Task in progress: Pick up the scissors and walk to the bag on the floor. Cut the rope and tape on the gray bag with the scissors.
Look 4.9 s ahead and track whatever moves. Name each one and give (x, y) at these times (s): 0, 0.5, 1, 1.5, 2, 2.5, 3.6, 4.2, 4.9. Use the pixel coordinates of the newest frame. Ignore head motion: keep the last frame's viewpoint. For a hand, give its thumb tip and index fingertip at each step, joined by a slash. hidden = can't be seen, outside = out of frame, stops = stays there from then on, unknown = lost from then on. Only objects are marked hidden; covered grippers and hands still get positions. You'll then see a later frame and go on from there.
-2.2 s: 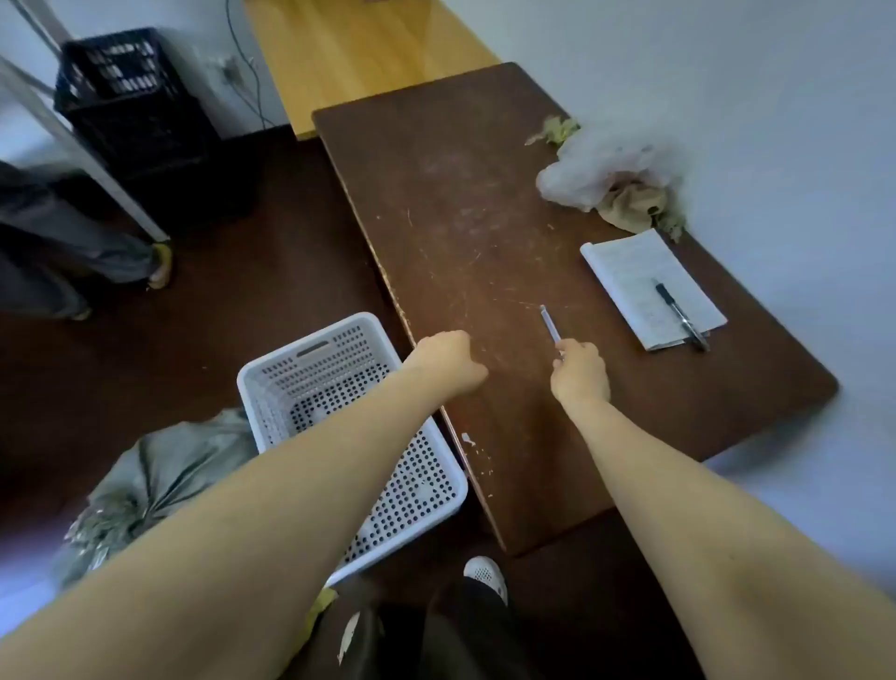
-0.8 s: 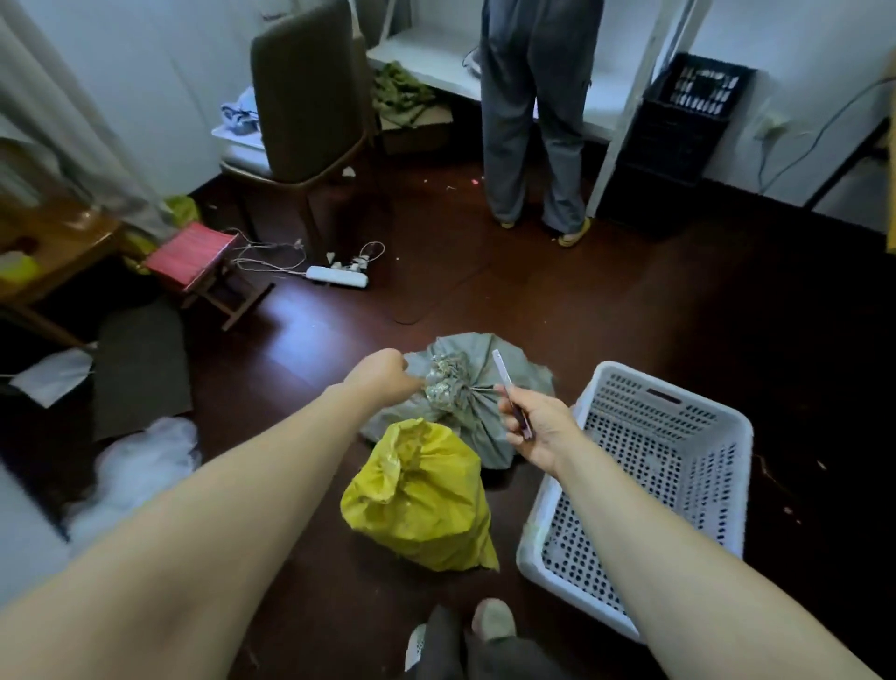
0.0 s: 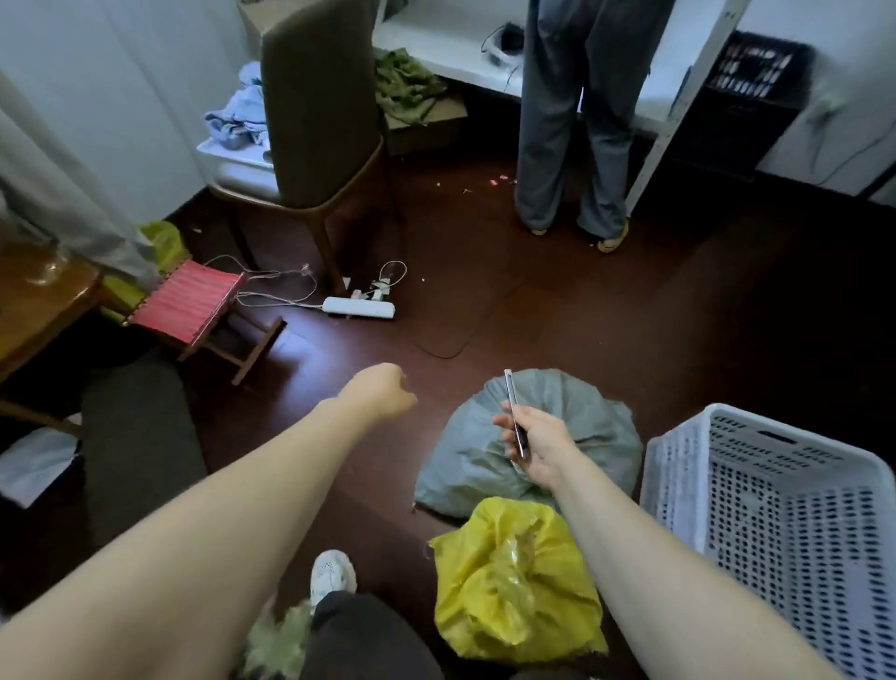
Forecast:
small metal knife: (517, 414) (485, 379) (550, 397) (546, 417) (558, 468) (580, 474) (590, 437) (571, 450) (565, 448)
left hand: (403, 397)/(405, 399) (400, 300)/(403, 300) (495, 292)/(497, 293) (530, 351)/(543, 355) (508, 439)/(565, 436) (553, 436)/(571, 432) (591, 421)/(589, 419) (589, 413)/(606, 388) (536, 417)/(568, 415)
right hand: (512, 409)/(502, 409) (483, 379)/(474, 372) (533, 394)/(542, 383) (529, 409)/(535, 409) (545, 457)/(553, 466) (571, 467)/(574, 465) (587, 422)/(584, 431) (550, 428)/(562, 438) (544, 435)/(548, 435)

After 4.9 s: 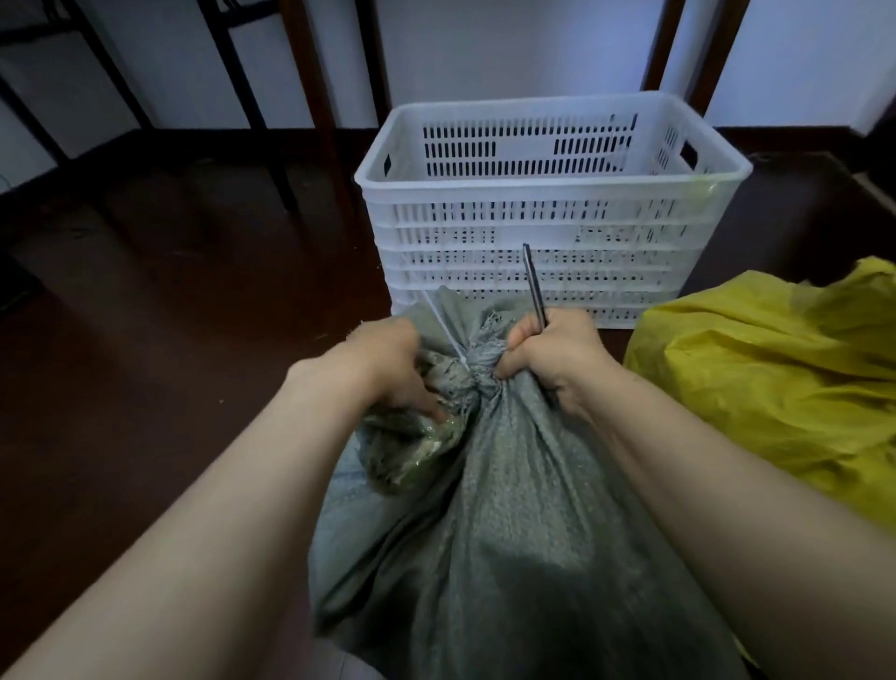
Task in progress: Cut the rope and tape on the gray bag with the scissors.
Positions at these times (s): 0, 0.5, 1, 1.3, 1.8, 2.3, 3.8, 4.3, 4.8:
small metal knife: (538, 299) (507, 304) (537, 303) (555, 283) (557, 298) (544, 324) (518, 273) (534, 318) (536, 247)
gray woven sack: (497, 491) (499, 488) (497, 482) (506, 481) (505, 485) (511, 484) (513, 485) (512, 491) (518, 497)
white zip tie: (449, 334) (449, 334) (449, 334) (449, 334) (449, 334) (449, 334) (449, 334) (449, 334) (417, 319)
left hand: (447, 420)/(419, 353) (460, 395)/(448, 360) (438, 331)/(473, 284) (502, 305)/(490, 301) (507, 383)/(464, 349) (511, 370)/(468, 383) (509, 356)/(462, 370) (516, 386)/(481, 361) (561, 325)/(562, 315)
right hand: (496, 383)/(512, 350) (480, 372)/(488, 348) (482, 368)/(499, 339) (489, 359)/(489, 325) (510, 376)/(492, 340) (488, 350)/(497, 351) (523, 276)/(513, 303) (495, 353)/(526, 350) (532, 332)/(538, 334)

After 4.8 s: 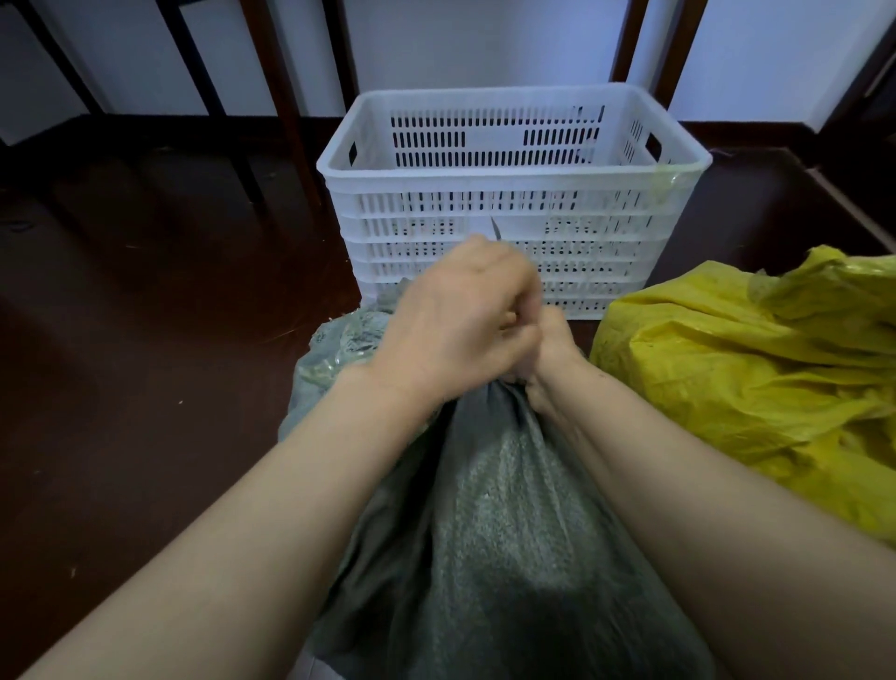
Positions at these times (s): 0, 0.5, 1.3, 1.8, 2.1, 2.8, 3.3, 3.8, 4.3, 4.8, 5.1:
small metal knife: (498, 236) (479, 280) (481, 303) (480, 322) (486, 321) (484, 360) (482, 376) (478, 365) (468, 362) (455, 366) (454, 360)
gray woven sack: (483, 491) (479, 495) (482, 501) (477, 498) (483, 497) (472, 516) (478, 521) (474, 511) (470, 513) stops
white zip tie: (387, 303) (348, 298) (441, 345) (442, 357) (443, 365) (423, 350) (426, 341) (427, 341) (422, 338) (406, 327) (409, 324)
left hand: (521, 314)/(521, 303) (420, 331)/(425, 326) (455, 362)/(445, 355) (462, 411)/(423, 387) (461, 401)/(440, 383) (452, 376)/(428, 362) (462, 366)/(426, 351) (462, 361)/(418, 352) (455, 361)/(418, 352) (432, 358)/(406, 339) (430, 356)/(408, 336)
right hand: (497, 322)/(501, 324) (430, 338)/(471, 324) (483, 278)/(469, 331) (480, 309)/(476, 356) (483, 307)/(478, 355) (476, 367)/(463, 395) (473, 384)/(482, 403) (482, 387)/(492, 391) (464, 383)/(477, 384) (450, 385)/(465, 394) (446, 379)/(460, 390)

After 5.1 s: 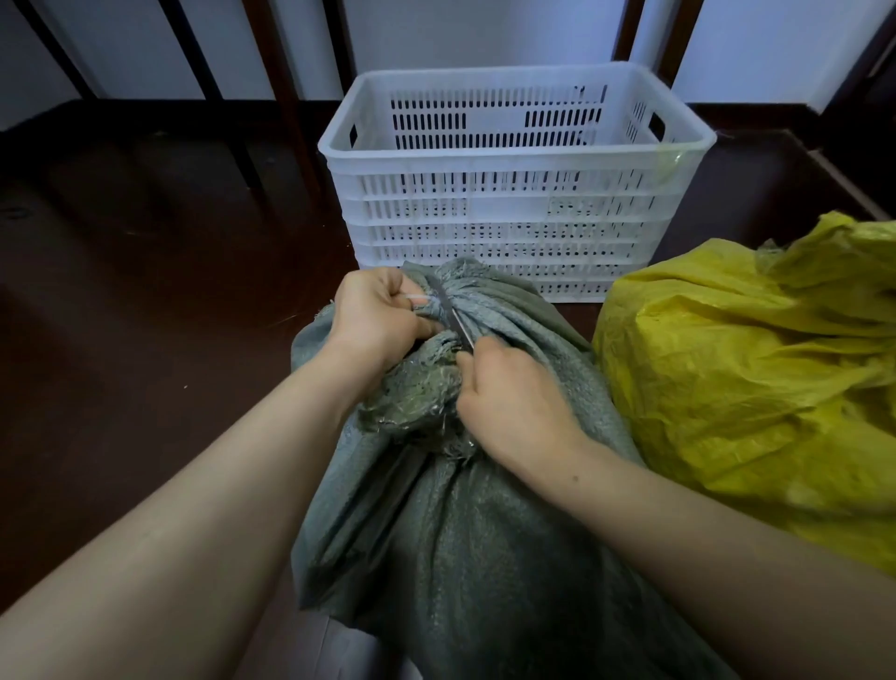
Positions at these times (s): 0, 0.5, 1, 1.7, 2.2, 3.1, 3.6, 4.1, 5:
small metal knife: (463, 332) (468, 331) (465, 319) (495, 284) (515, 279) (507, 362) (499, 358) (479, 362) (476, 330)
white zip tie: (419, 297) (422, 293) (423, 293) (431, 308) (433, 321) (429, 306) (428, 304) (433, 304) (444, 316)
left hand: (438, 331)/(417, 310) (442, 327)/(423, 307) (442, 327)/(428, 305) (426, 338)/(429, 305) (465, 356)/(421, 347) (455, 345)/(420, 330) (456, 341)/(417, 326) (460, 345)/(425, 330) (460, 358)/(442, 349)
right hand: (455, 351)/(470, 361) (457, 349)/(471, 359) (452, 333)/(468, 350) (468, 316)/(484, 320) (458, 280)/(485, 309) (491, 350)/(493, 389) (485, 349)/(489, 392) (470, 361)/(479, 386) (489, 345)/(486, 343)

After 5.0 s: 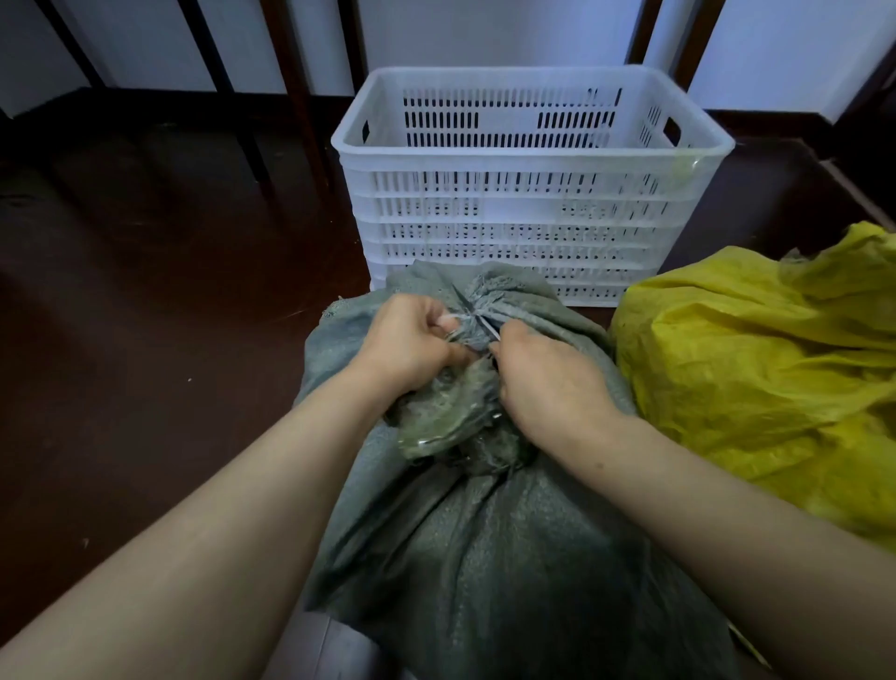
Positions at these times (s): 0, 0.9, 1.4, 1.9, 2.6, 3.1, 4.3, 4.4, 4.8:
small metal knife: (493, 332) (526, 275) (532, 309) (650, 99) outside hidden (753, 127) (634, 221) (532, 313)
gray woven sack: (490, 484) (492, 478) (488, 469) (544, 489) (544, 489) (544, 489) (544, 489) (544, 489) (500, 500)
white zip tie: (459, 317) (431, 312) (376, 212) (561, 148) outside hidden hidden hidden hidden
left hand: (475, 359)/(456, 350) (454, 298)/(442, 309) (374, 205)/(369, 219) (536, 172)/(552, 173) outside unknown
right hand: (505, 347)/(503, 345) (484, 297)/(510, 312) (512, 351)/(517, 349) (592, 111)/(592, 131) outside unknown

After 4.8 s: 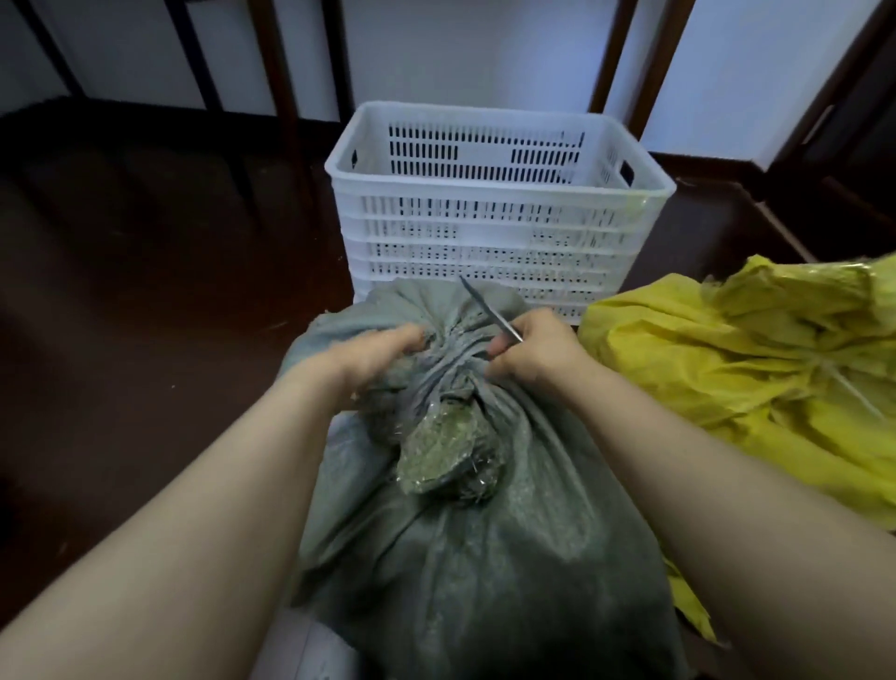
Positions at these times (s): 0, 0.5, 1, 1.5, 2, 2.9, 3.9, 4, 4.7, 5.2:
small metal knife: (504, 324) (462, 241) (544, 225) (531, 224) (523, 222) (531, 221) (539, 209) (517, 215) (517, 208) (525, 197)
gray woven sack: (476, 484) (466, 462) (476, 418) (466, 400) (473, 394) (475, 384) (469, 390) (472, 386) (473, 390) (485, 385)
left hand: (430, 351)/(410, 353) (386, 248)/(373, 268) (496, 237)/(475, 257) (384, 214)/(378, 234) (401, 215)/(412, 220) (475, 247)/(472, 221) (450, 245)/(446, 244) (450, 241)/(448, 241) (460, 245)/(456, 240) (473, 219)/(441, 237)
right hand: (482, 371)/(490, 356) (446, 253)/(463, 295) (499, 245)/(514, 247) (501, 214)/(492, 250) (496, 230)/(511, 241) (491, 236)/(514, 247) (482, 222)/(494, 253) (462, 232)/(480, 262) (485, 236)/(496, 243) (480, 220)/(499, 227)

